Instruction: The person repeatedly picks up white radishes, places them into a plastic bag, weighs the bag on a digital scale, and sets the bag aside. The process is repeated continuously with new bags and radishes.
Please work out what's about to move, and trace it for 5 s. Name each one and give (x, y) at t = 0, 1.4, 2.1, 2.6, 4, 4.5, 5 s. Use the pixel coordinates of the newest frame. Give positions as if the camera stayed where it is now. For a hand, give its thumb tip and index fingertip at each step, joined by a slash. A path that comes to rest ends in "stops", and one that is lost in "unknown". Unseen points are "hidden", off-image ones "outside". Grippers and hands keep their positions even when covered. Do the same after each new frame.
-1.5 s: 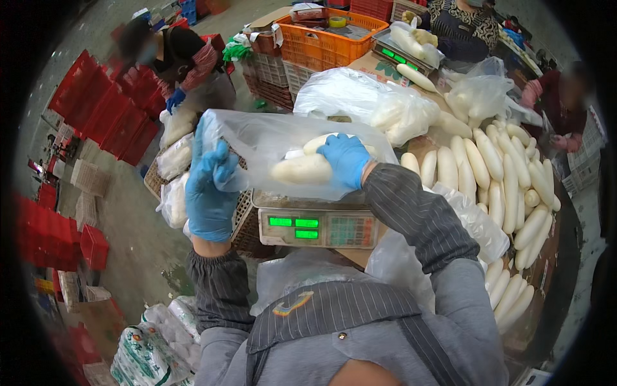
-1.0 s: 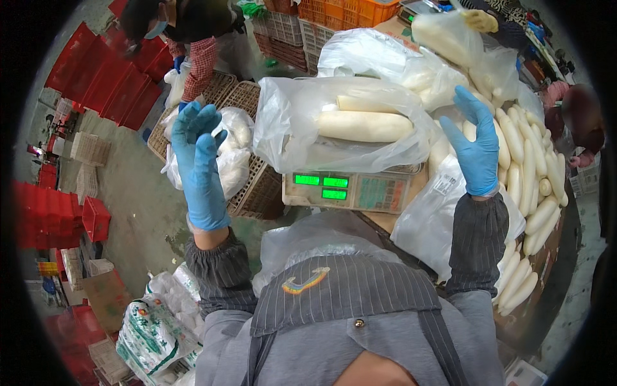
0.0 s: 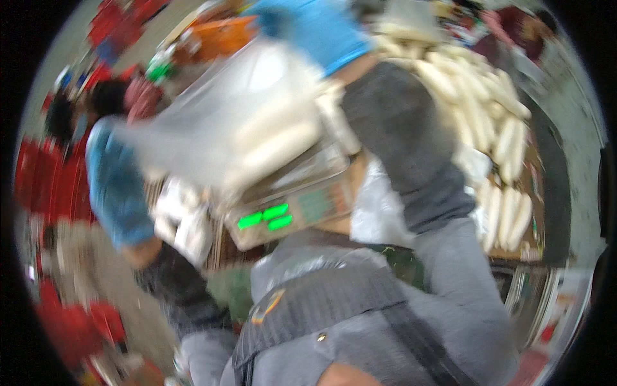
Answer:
translucent plastic bag: (241, 124) (247, 136) (202, 168) (225, 153) (244, 158) (185, 134) (163, 219)
white radish: (275, 154) (269, 169) (269, 169) (269, 166) (277, 171) (207, 147) hidden
white radish: (265, 125) (247, 136) (247, 136) hidden hidden hidden hidden
small white radish: hidden (364, 102) (256, 149) hidden hidden hidden hidden
translucent plastic bag: hidden hidden hidden hidden hidden (362, 190) (401, 191)
left hand: (98, 161)/(102, 132) (143, 185)/(122, 159) (163, 210)/(137, 166) (211, 122)/(213, 108) (234, 116)/(232, 89) (136, 109)/(142, 114) (136, 195)/(141, 197)
right hand: (250, 31)/(245, 28) (356, 114)/(376, 100) (269, 139)/(246, 129) (310, 56)/(290, 56) (313, 133)/(310, 133) (402, 81)/(390, 59) (409, 197)/(420, 192)

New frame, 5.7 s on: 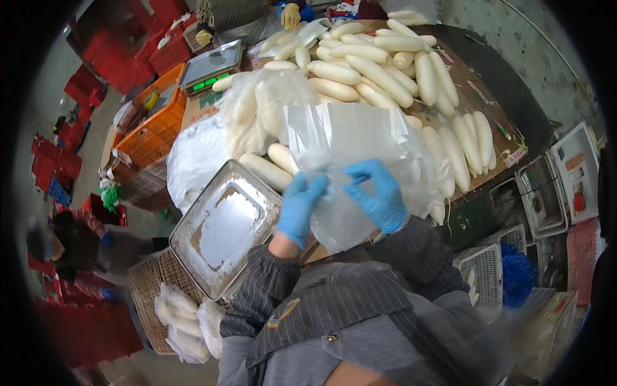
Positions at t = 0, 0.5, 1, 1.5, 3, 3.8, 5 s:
translucent plastic bag: (347, 169) (295, 184) (250, 199) (290, 195) (207, 173) (197, 236) (216, 231)
white radish: hidden hidden hidden hidden (404, 46) (221, 223) (221, 223)
left hand: (321, 179)/(323, 170) (218, 167)/(232, 156) (174, 213)/(167, 193) (185, 221)/(165, 198) (139, 201)/(141, 172) (146, 277)/(138, 263) (157, 262)/(158, 253)
right hand: (348, 185)/(354, 176) (370, 175)/(363, 164) (299, 173)/(296, 176) (394, 145)/(387, 154) (408, 86)/(366, 62) (312, 117)/(300, 107) (357, 103)/(327, 74)

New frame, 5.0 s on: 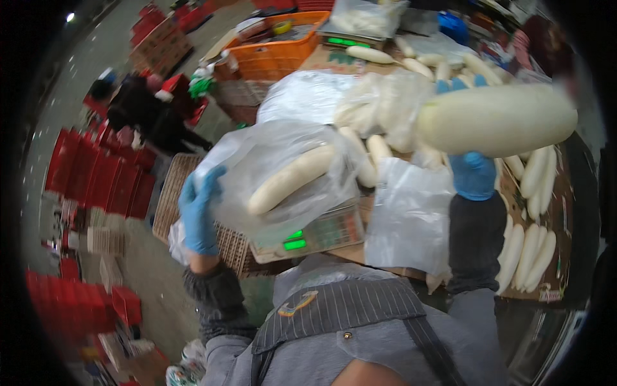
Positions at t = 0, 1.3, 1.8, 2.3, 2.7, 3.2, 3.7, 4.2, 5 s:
translucent plastic bag: (278, 179) (230, 207) (230, 226) (276, 184) (240, 204) (239, 202) (176, 159) (208, 215) (220, 229)
white radish: (496, 121) (283, 198) (283, 198) (283, 198) (283, 198) (283, 198) (198, 152) (210, 216) hidden
translucent plastic bag: hidden hidden hidden hidden hidden hidden (388, 223) (419, 219) (403, 191)
left hand: (208, 175)/(213, 168) (202, 231)/(187, 215) (272, 174)/(286, 160) (250, 145)/(249, 118) (265, 158)/(282, 145) (286, 161)/(282, 126) (143, 132)/(145, 122) (195, 191)/(191, 180) (388, 168)/(388, 166)
right hand: (472, 154)/(461, 109) (338, 172)/(345, 162) (307, 153)/(266, 136) (350, 220)/(355, 224) (320, 167)/(295, 120) (329, 185)/(328, 187) (443, 190)/(438, 172) (420, 221)/(434, 215) (435, 212)/(448, 199)

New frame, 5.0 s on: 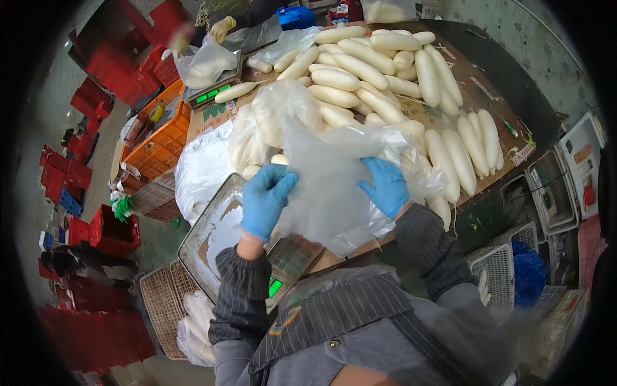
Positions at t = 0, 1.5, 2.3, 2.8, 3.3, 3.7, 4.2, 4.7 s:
translucent plastic bag: (323, 183) (318, 183) (227, 189) (218, 172) (201, 235) (205, 241) (214, 245) (218, 247)
white radish: (395, 42) (395, 42) (384, 50) (369, 25) (196, 237) (216, 235) stops
white radish: hidden hidden hidden hidden (394, 54) (394, 54) (378, 52) (396, 57)
left hand: (292, 176)/(290, 175) (314, 187)/(290, 113) (153, 222)/(159, 214) (176, 202)/(169, 182) (150, 279)/(154, 266) (172, 281)/(161, 265) (192, 303)/(171, 294) (204, 311)/(191, 303)
right hand: (361, 180)/(364, 161) (354, 167)/(347, 169) (348, 47)/(346, 40) (365, 30)/(363, 0) (212, 235)/(187, 229) (285, 92)/(276, 88) (363, 79)/(367, 64) (379, 83)/(384, 71)

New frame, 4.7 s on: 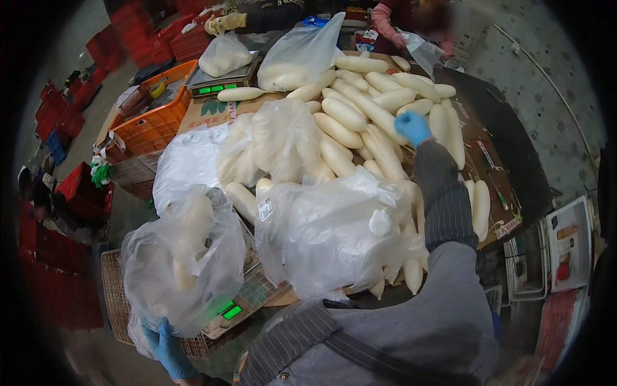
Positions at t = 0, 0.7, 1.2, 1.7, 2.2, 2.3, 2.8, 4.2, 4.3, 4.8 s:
translucent plastic bag: (185, 261) (187, 263) (159, 282) (171, 288) (181, 286) (177, 290) (160, 325) (153, 336) (151, 341) (134, 341)
white radish: (415, 110) (414, 128) (187, 264) (189, 284) (195, 276) (190, 283) (192, 319) (181, 313) (181, 313) hidden
left hand: (162, 322)/(150, 309) (160, 318)/(148, 303) (129, 316)/(127, 302) (168, 328)/(131, 317) (160, 339)/(159, 335) (141, 339)/(142, 331) (132, 318)/(134, 303) (138, 289)/(143, 268) (153, 285)/(154, 268) (168, 252)/(163, 234)
right hand: (389, 130)/(397, 118) (416, 144)/(389, 91) (215, 249)/(189, 233) (204, 251)/(178, 203) (252, 186)/(246, 176) (267, 170)/(268, 171) (186, 209)/(189, 223) (182, 275)/(139, 238) (167, 279)/(132, 239) (137, 283)/(126, 255)

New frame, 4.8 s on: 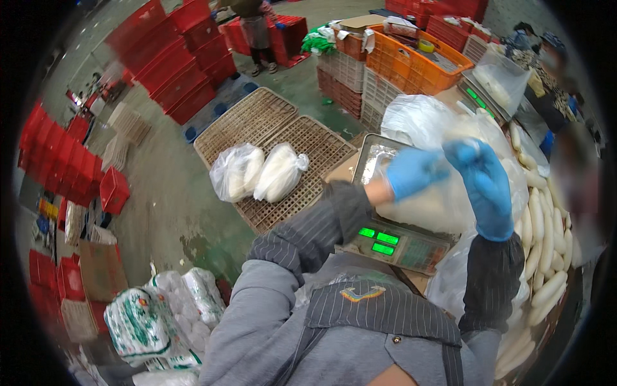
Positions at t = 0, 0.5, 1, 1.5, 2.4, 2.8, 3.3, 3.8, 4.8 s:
translucent plastic bag: (434, 201) (276, 124) (294, 139) (294, 139) hidden hidden hidden hidden hidden
translucent plastic bag: hidden (478, 270) (474, 270) (468, 217) (464, 195) (487, 233) (462, 181) (419, 181) (377, 171)
white radish: hidden (550, 285) (550, 285) (550, 285) (550, 285) (550, 285) (556, 285) (551, 276) (410, 178)
left hand: (443, 171)/(443, 155) (257, 92)/(256, 95) (370, 153)/(381, 139) (476, 180)/(478, 173) (470, 161)/(472, 128) (433, 170)/(447, 139) (460, 146)/(462, 117) (442, 135)/(437, 125) (348, 149)/(346, 135)
right hand: (479, 175)/(463, 143) (517, 279)/(519, 270) (482, 264)/(487, 260) (481, 273)/(483, 271) (497, 208)/(494, 203) (529, 278)/(523, 281) (552, 272)/(560, 280) (554, 279)/(552, 281) (503, 205)/(505, 198)

